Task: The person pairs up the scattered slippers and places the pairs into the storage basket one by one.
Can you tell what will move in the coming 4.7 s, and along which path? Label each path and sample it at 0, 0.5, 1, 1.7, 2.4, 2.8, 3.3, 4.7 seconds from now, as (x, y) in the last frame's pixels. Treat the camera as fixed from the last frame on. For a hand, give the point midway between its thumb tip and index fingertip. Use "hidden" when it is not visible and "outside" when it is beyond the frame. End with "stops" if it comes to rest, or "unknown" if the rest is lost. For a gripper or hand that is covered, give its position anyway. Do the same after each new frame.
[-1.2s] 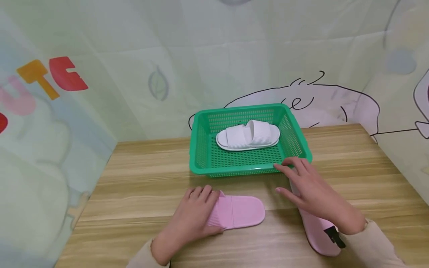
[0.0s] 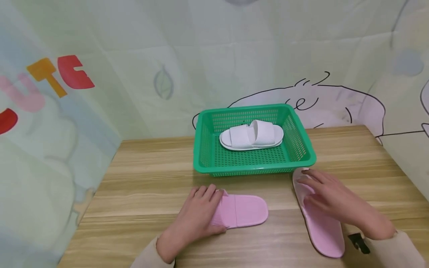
pink slipper: (318, 214) (315, 213) (307, 212) (309, 210) (306, 209) (306, 209) (307, 208) (286, 203)
left hand: (218, 210) (217, 210) (217, 210) (217, 210) (214, 209) (215, 209) (217, 208) (229, 205)
right hand: (291, 189) (293, 187) (297, 184) (306, 198) (308, 196) (307, 197) (303, 200) (288, 201)

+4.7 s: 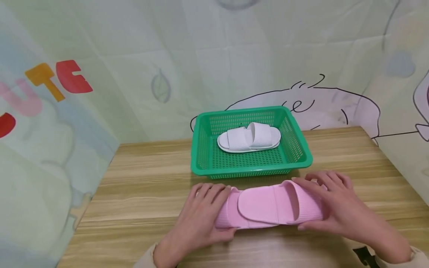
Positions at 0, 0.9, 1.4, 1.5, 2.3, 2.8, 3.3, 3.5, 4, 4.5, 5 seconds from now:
pink slipper: (234, 212) (240, 214) (242, 218) (242, 218) (242, 219) (243, 221) (244, 220) (244, 218) (246, 212) (251, 203) (259, 194)
pink slipper: (283, 204) (270, 210) (266, 214) (265, 214) (264, 215) (262, 217) (264, 215) (264, 213) (267, 210) (272, 203) (281, 194)
left hand: (227, 207) (234, 210) (236, 213) (236, 213) (238, 214) (242, 216) (242, 214) (242, 213) (238, 208) (229, 202) (217, 196)
right hand: (285, 202) (268, 209) (261, 211) (261, 211) (257, 211) (254, 213) (255, 212) (256, 211) (260, 210) (267, 203) (279, 194)

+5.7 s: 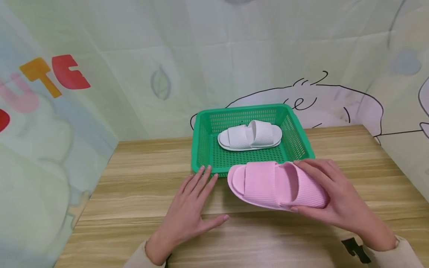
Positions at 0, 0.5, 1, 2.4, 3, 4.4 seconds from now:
pink slipper: (265, 185) (263, 178) (260, 165) (245, 141) (243, 146) (245, 155)
pink slipper: (286, 186) (283, 179) (279, 166) (260, 140) (256, 144) (258, 153)
right hand: (284, 185) (282, 179) (278, 165) (258, 140) (254, 143) (253, 149)

